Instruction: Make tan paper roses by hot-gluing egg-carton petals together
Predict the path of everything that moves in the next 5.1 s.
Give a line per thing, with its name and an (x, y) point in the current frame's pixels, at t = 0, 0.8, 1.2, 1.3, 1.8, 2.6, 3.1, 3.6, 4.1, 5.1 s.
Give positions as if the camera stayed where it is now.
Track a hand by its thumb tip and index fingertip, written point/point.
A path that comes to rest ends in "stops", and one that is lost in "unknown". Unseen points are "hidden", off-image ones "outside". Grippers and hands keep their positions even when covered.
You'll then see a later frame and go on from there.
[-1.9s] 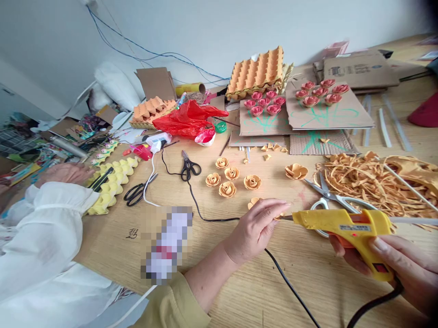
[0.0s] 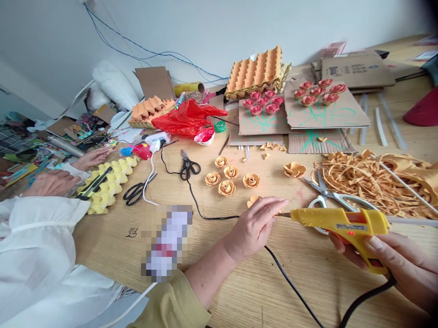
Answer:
yellow hot glue gun: (350, 229) (351, 229) (353, 216) (355, 212) (348, 202) (345, 206) (354, 213) stops
tan paper rosebud: (277, 213) (274, 209) (271, 208) (271, 209) (278, 217) (285, 237) (305, 246) (306, 244) (303, 239) (299, 238)
left hand: (273, 217)/(292, 202) (270, 215)/(285, 200) (266, 214)/(279, 203) (267, 214)/(278, 205) (274, 221)/(283, 217) (284, 239)/(294, 237) (302, 250)/(318, 253) (303, 249)/(317, 252) (298, 244)/(310, 243) (298, 241)/(302, 237)
right hand: (358, 243)/(346, 251) (358, 249)/(349, 252) (363, 231)/(349, 238) (362, 226)/(348, 229) (349, 216)/(354, 210) (356, 210)/(361, 202) (308, 253)/(301, 239) (308, 253)/(301, 238) (305, 250)/(301, 233) (304, 252)/(296, 235)

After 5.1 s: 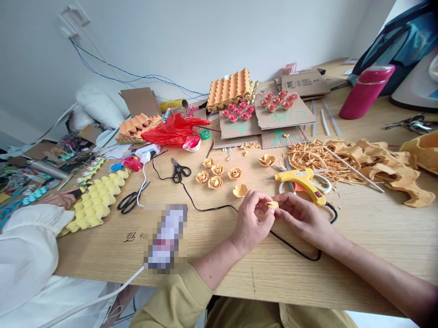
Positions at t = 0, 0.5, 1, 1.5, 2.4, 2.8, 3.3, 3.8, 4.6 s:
left hand: (271, 209)/(273, 205) (271, 211)/(274, 205) (270, 211)/(274, 204) (270, 211)/(274, 204) (274, 211)/(279, 203) (276, 210)/(280, 204) (275, 210)/(280, 204) (275, 212)/(282, 204) (273, 210)/(281, 199)
right hand: (274, 213)/(269, 205) (274, 214)/(271, 204) (276, 211)/(270, 205) (277, 213)/(272, 206) (280, 210)/(275, 201) (279, 210)/(273, 201) (280, 211)/(275, 203) (280, 212)/(275, 202) (279, 211)/(277, 199)

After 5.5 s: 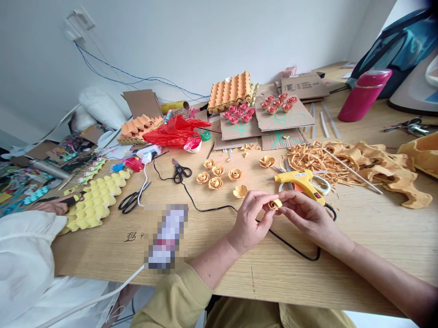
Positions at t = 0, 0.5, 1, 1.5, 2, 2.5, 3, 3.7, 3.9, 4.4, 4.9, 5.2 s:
right hand: (281, 209)/(276, 198) (280, 209)/(276, 200) (280, 210)/(276, 201) (280, 210)/(276, 201) (279, 210)/(275, 202) (279, 209)/(274, 202) (279, 209)/(274, 200) (277, 210)/(273, 202) (278, 210)/(274, 202) (279, 208)/(274, 204) (279, 209)/(272, 204) (279, 209)/(272, 207)

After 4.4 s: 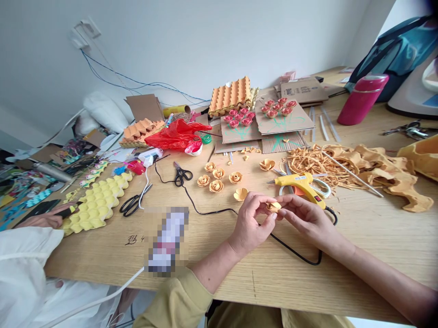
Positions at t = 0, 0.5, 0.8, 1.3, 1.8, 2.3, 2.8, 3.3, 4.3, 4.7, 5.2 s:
left hand: (272, 214)/(277, 204) (276, 214)/(278, 208) (278, 216)/(278, 208) (279, 216)/(278, 209) (280, 219)/(279, 205) (274, 216)/(277, 206) (275, 216)/(279, 206) (279, 218)/(279, 208) stops

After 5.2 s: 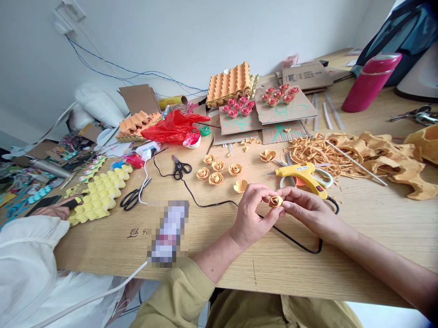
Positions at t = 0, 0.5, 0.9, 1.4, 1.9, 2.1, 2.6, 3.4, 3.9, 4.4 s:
tan paper rosebud: (275, 201) (278, 205) (283, 200) (280, 206) (281, 207) (281, 207) (274, 201) (279, 208) (240, 195) (225, 190)
left hand: (281, 206)/(278, 198) (284, 209)/(284, 203) (282, 211)/(283, 194) (279, 211)/(285, 202) (284, 214)/(286, 201) (284, 213)/(286, 202) (279, 206)/(276, 199) (284, 216)/(281, 208) (242, 199)/(243, 194) (226, 193)/(226, 188)
right hand: (281, 203)/(274, 200) (282, 203)/(278, 203) (287, 195)/(281, 205) (284, 200)/(276, 209) (285, 200)/(275, 205) (286, 201)/(277, 205) (289, 195)/(277, 195) (338, 165)/(343, 171) (330, 169)/(329, 181) (374, 151)/(372, 153)

